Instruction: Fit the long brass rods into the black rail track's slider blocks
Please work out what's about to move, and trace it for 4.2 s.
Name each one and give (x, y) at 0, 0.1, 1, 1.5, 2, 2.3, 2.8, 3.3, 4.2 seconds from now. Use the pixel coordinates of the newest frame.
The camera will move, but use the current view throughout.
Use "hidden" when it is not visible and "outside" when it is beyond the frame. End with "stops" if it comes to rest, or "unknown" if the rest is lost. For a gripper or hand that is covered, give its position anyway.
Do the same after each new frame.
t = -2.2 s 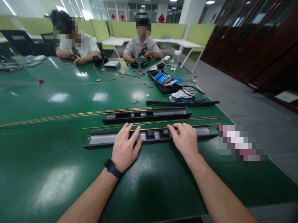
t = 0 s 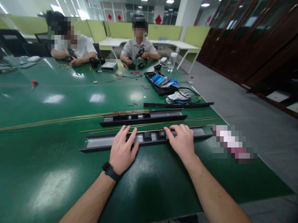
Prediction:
long thin brass rod: (164, 129) (163, 129) (163, 130) (163, 129) (161, 130) (159, 130) (154, 130) (151, 130) (144, 131)

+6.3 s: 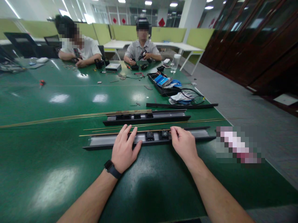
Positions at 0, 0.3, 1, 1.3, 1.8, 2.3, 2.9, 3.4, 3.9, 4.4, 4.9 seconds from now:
long thin brass rod: (135, 132) (133, 132) (128, 132) (128, 133) (125, 133) (125, 132) (124, 132) (127, 132) stops

